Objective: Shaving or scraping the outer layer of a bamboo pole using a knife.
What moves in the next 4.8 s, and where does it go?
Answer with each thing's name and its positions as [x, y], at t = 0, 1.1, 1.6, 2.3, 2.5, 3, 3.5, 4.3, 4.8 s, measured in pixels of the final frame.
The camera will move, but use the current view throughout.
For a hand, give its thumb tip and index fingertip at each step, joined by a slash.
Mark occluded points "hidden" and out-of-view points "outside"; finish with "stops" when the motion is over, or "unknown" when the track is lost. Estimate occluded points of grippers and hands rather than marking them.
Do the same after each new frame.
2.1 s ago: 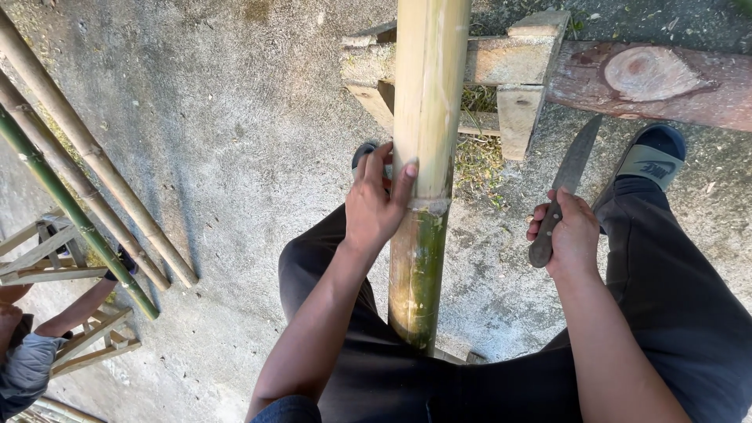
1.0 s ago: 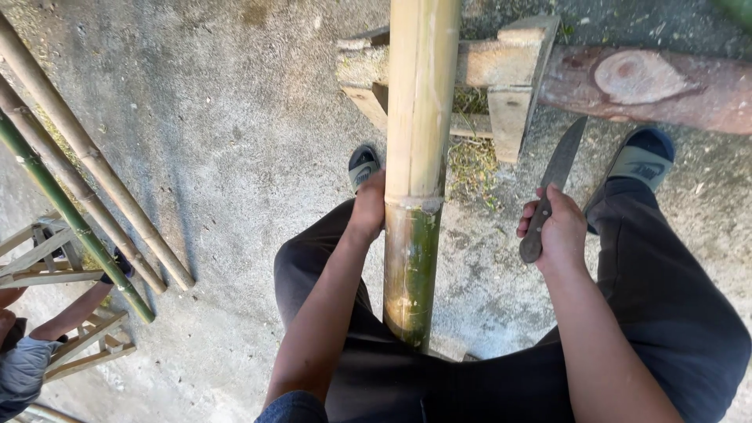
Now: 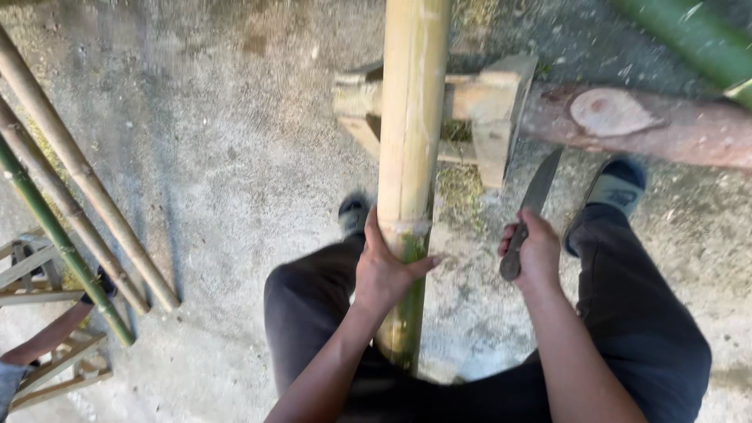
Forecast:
wooden-handled knife: [530, 211] [572, 193] [580, 217] [518, 269] [516, 277] [500, 308] [449, 276] [404, 179] [411, 163]
thick, partly scraped bamboo pole: [408, 182] [440, 164] [435, 149] [440, 166] [443, 160] [451, 166] [431, 177] stops
left hand: [438, 258]/[365, 206] [422, 284]/[438, 228] [442, 254]/[431, 204] [430, 254]/[447, 208] [438, 251]/[449, 206] [440, 239]/[450, 219] [430, 366]/[417, 293] [381, 194]/[394, 203] [393, 159]/[407, 169]
right hand: [529, 211]/[520, 217] [568, 192]/[559, 196] [575, 222]/[563, 219] [520, 275]/[509, 272] [517, 296]/[506, 285] [495, 316]/[512, 298] [466, 276]/[475, 273] [414, 133]/[447, 140] [420, 116]/[445, 136]

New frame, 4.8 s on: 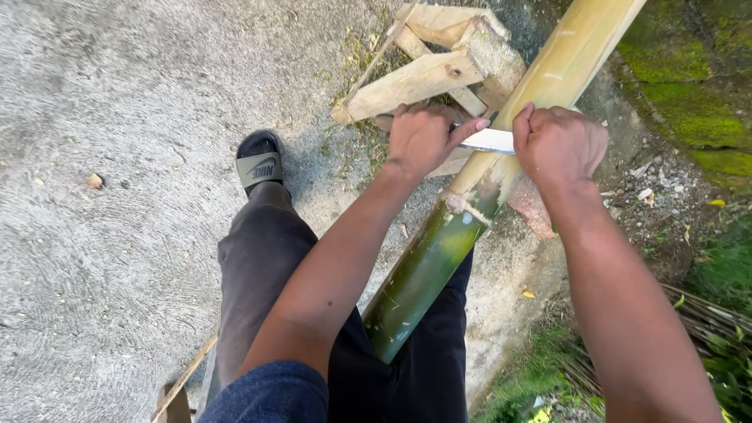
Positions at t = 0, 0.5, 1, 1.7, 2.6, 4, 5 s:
wooden-handled knife: [476, 137] [472, 155] [470, 143] [465, 157] [468, 169] [457, 155] [468, 152]
left hand: [485, 127]/[449, 137] [484, 148]/[444, 150] [487, 135]/[447, 141] [476, 151]/[447, 147] [466, 142]/[448, 165] [455, 126]/[436, 155] [464, 127]/[450, 153]
right hand: [530, 103]/[534, 134] [533, 126]/[535, 160] [533, 114]/[535, 149] [524, 139]/[525, 171] [530, 150]/[531, 180] [516, 134]/[517, 163] [534, 132]/[533, 160]

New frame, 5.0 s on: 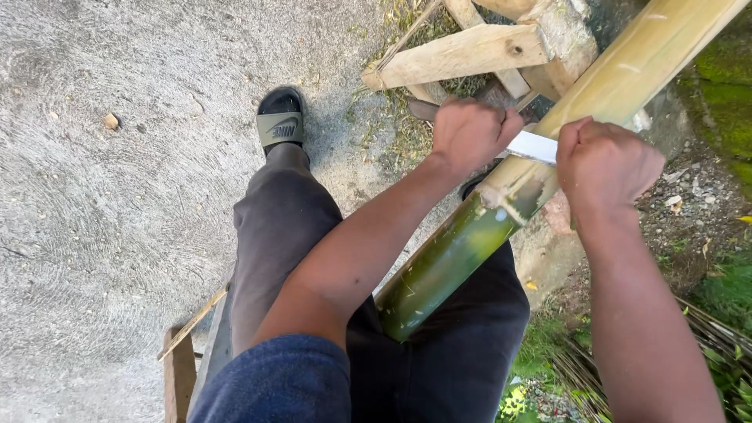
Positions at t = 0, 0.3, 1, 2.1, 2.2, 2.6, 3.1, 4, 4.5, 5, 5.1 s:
wooden-handled knife: [511, 140] [501, 143] [483, 172] [497, 141] [489, 145] [496, 141] [485, 167] [483, 174] [506, 142] [488, 173] [500, 156]
left hand: [514, 112]/[490, 138] [498, 109]/[476, 140] [479, 143]/[457, 165] [487, 110]/[472, 143] [479, 119]/[466, 148] [487, 115]/[470, 143] [480, 131]/[461, 158] [482, 137]/[461, 160] [503, 118]/[484, 142] [487, 138]/[465, 161] [501, 120]/[476, 149]
right hand: [590, 128]/[582, 158] [572, 126]/[570, 159] [543, 162]/[540, 189] [563, 117]/[561, 143] [551, 125]/[553, 160] [560, 125]/[558, 150] [545, 137]/[549, 168] [542, 141]/[546, 173] [581, 124]/[576, 152] [553, 158]/[551, 185] [572, 143]/[570, 179]

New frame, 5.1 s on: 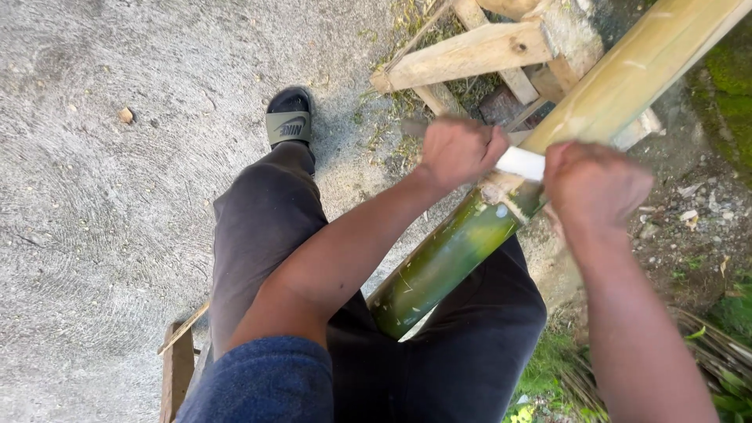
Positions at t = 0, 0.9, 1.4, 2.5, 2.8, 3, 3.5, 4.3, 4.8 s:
wooden-handled knife: [503, 157] [496, 172] [531, 150] [526, 148] [518, 159] [507, 174] [526, 142] [521, 154] [514, 172]
left hand: [503, 121]/[479, 150] [497, 143]/[471, 161] [553, 120]/[507, 138] [541, 114]/[508, 133] [537, 128]/[501, 146] [521, 144]/[487, 160] [540, 109]/[508, 131] [538, 124]/[503, 142] [531, 141]/[494, 159]
right hand: [576, 146]/[573, 182] [560, 165]/[558, 193] [572, 134]/[577, 171] [582, 137]/[570, 170] [574, 148]/[563, 180] [555, 164]/[547, 193] [582, 127]/[573, 163] [576, 143]/[566, 177] [566, 165]/[558, 194]

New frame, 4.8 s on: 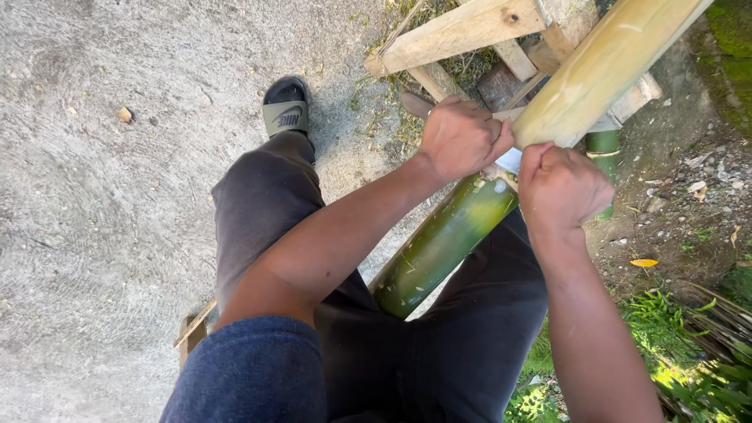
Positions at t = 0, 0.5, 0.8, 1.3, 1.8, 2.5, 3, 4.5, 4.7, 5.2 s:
wooden-handled knife: [501, 155] [497, 140] [503, 143] [493, 161] [497, 142] [531, 114] [522, 131] [525, 133] [515, 148] [507, 160]
left hand: [514, 122]/[480, 143] [508, 107]/[476, 130] [514, 112]/[484, 132] [504, 126]/[473, 148] [502, 110]/[475, 136] [546, 81]/[510, 110] [537, 95]/[502, 119] [542, 99]/[507, 117] [531, 118]/[495, 134] [522, 133]/[487, 148]
right hand: [552, 144]/[546, 174] [550, 126]/[545, 157] [552, 129]/[545, 166] [539, 142]/[536, 177] [545, 125]/[542, 156] [594, 101]/[583, 134] [582, 122]/[572, 150] [580, 116]/[568, 150] [565, 133]/[555, 165] [554, 147]/[544, 177]

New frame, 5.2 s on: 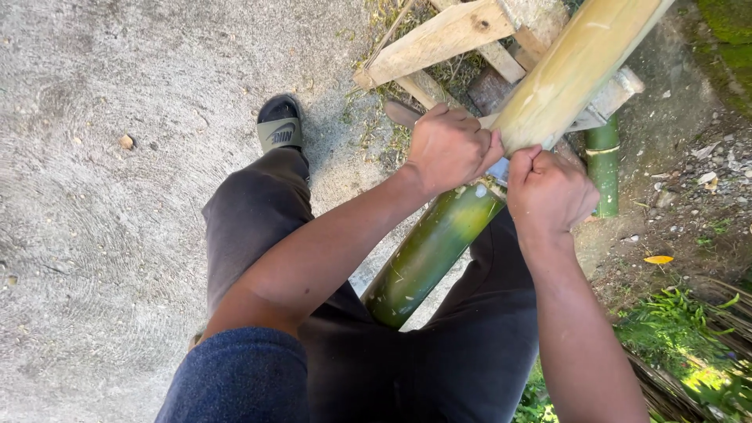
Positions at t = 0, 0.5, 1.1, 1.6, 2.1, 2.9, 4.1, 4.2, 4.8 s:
wooden-handled knife: [491, 163] [519, 125] [516, 132] [506, 134] [503, 127] [485, 161] [478, 150] stops
left hand: [502, 136]/[470, 152] [533, 91]/[499, 114] [527, 97]/[497, 113] [518, 105]/[486, 123] [513, 95]/[483, 113] [498, 130]/[464, 148] [488, 119]/[461, 139] stops
right hand: [538, 148]/[531, 178] [578, 102]/[563, 139] [576, 115]/[563, 145] [561, 113]/[552, 150] [565, 107]/[550, 140] [532, 139]/[529, 171] [525, 127]/[522, 158] [538, 125]/[532, 157] [532, 119]/[524, 155]

